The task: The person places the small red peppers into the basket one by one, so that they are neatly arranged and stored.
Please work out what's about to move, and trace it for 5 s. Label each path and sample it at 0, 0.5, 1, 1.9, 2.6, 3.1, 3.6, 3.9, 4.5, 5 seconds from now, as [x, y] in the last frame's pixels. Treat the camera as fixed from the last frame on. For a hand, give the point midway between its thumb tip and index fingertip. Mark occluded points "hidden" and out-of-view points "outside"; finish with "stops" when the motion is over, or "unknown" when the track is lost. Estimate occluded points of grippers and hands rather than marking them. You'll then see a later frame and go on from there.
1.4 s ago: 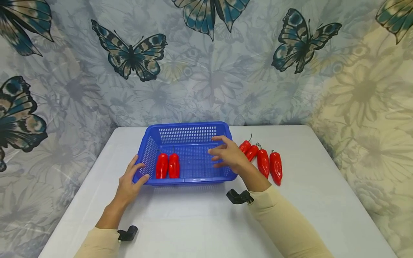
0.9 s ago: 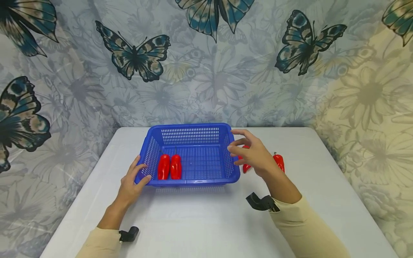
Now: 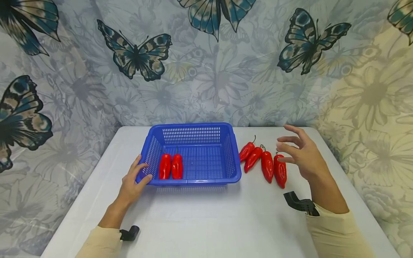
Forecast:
red pepper: [280, 171] [280, 171] [280, 171] [280, 171] [287, 174] [291, 173] [295, 172] [299, 173] hidden hidden
right hand: [287, 134] [297, 140] [297, 147] [288, 160] [289, 163] [293, 161] [295, 157] [296, 155] [295, 152] [290, 149]

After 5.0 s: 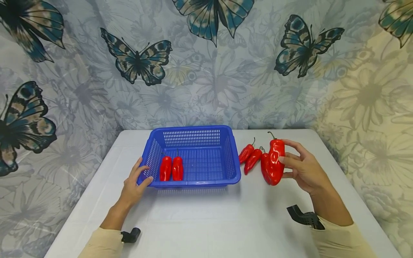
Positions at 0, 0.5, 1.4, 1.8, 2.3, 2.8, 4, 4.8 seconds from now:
red pepper: [276, 161] [262, 157] [235, 154] [224, 152] [211, 154] [202, 155] [190, 166] [188, 168]
right hand: [287, 149] [272, 144] [245, 141] [233, 141] [219, 143] [209, 145] [195, 159] [193, 162]

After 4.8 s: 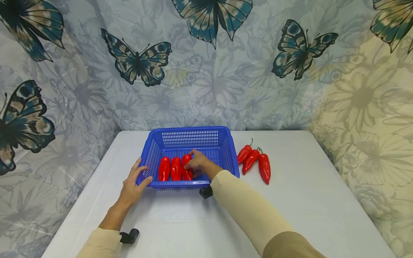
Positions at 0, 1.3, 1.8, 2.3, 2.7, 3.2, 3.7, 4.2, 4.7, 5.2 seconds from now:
right hand: [192, 162] [195, 162] [195, 160] [195, 156] [197, 149] [207, 145] [228, 140] [247, 135] [265, 131] [274, 132]

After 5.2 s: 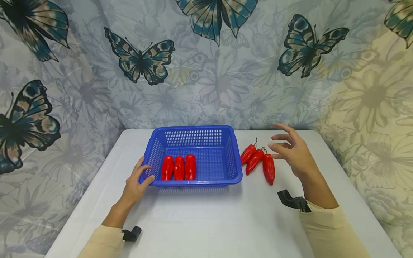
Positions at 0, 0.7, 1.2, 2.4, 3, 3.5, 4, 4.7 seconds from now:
red pepper: [268, 168] [268, 168] [268, 168] [270, 169] [271, 170] [275, 169] [281, 167] [281, 165]
right hand: [279, 133] [285, 139] [283, 146] [275, 158] [277, 160] [282, 159] [288, 155] [289, 149]

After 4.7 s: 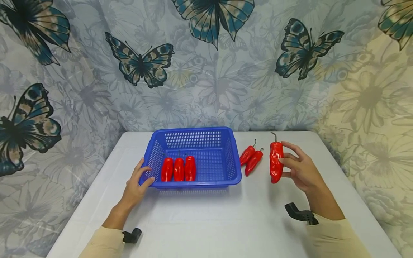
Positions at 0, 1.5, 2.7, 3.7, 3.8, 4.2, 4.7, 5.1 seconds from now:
red pepper: [276, 162] [226, 155] [205, 162] [202, 168] stops
right hand: [287, 149] [234, 143] [211, 153] [207, 161] [207, 162] [207, 163] [207, 162] [207, 158]

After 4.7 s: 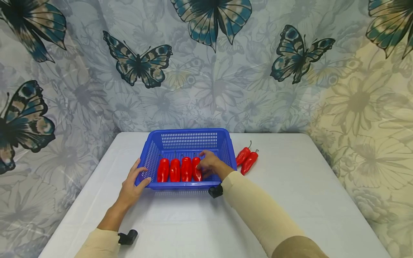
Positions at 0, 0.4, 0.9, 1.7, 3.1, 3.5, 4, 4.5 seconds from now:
right hand: [203, 163] [204, 159] [202, 157] [210, 149] [256, 135] [261, 137] [262, 144] [262, 151]

